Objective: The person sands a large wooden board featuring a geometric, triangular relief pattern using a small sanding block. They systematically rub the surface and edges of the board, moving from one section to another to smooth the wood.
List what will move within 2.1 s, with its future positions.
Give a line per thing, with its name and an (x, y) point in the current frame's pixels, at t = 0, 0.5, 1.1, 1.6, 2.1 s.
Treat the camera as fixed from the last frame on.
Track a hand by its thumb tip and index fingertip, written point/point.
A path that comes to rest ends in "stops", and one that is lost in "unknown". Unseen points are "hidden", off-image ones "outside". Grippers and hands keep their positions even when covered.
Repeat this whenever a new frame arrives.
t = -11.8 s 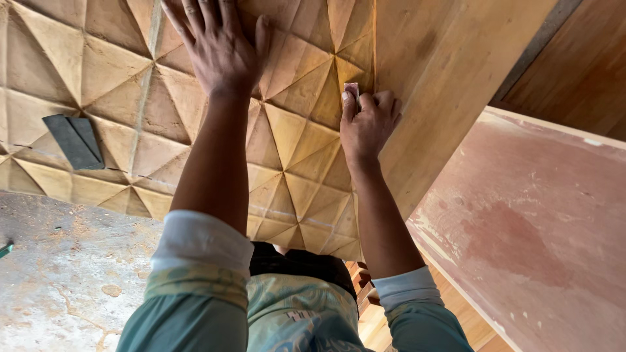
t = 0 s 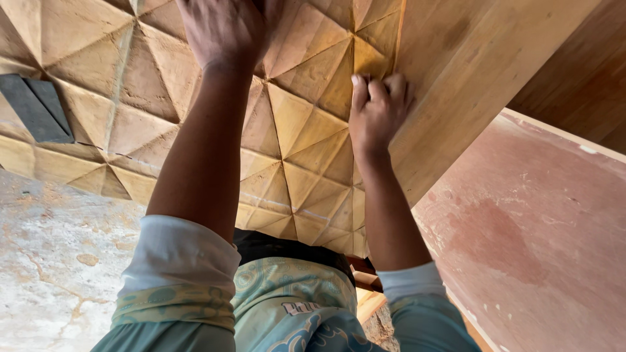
small reddish-brown sanding block: hidden (409, 88) (376, 141) (378, 112) (379, 107)
right hand: (354, 68)/(363, 86) (396, 96)/(412, 97) (366, 141)/(380, 127) (358, 123)/(378, 100) (357, 125)/(376, 100)

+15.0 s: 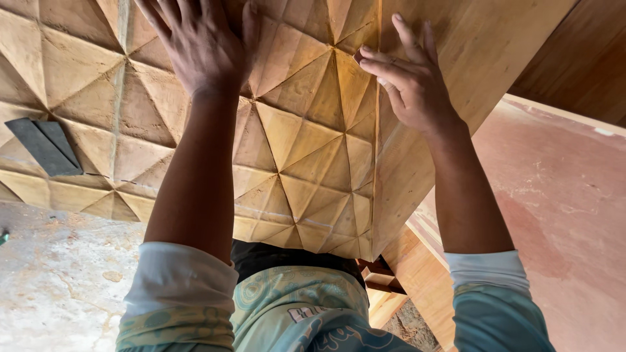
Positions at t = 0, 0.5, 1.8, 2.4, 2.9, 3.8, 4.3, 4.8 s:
small reddish-brown sanding block: (367, 63) hidden (362, 49) (368, 41) (361, 44) (350, 48) (365, 38) (363, 37)
left hand: (247, 5)/outside (252, 0)/outside (322, 52)/(310, 1) (340, 43)/(369, 20) (345, 65)/(363, 37) (344, 54)/(361, 32) (349, 55)/(365, 32) (354, 53)/(364, 32)
right hand: (369, 69)/(356, 62) (360, 67)/(351, 44) (420, 134)/(454, 139) (426, 133)/(458, 137) (425, 133)/(457, 137) (428, 133)/(459, 137) (424, 133)/(455, 137) (424, 134)/(454, 139)

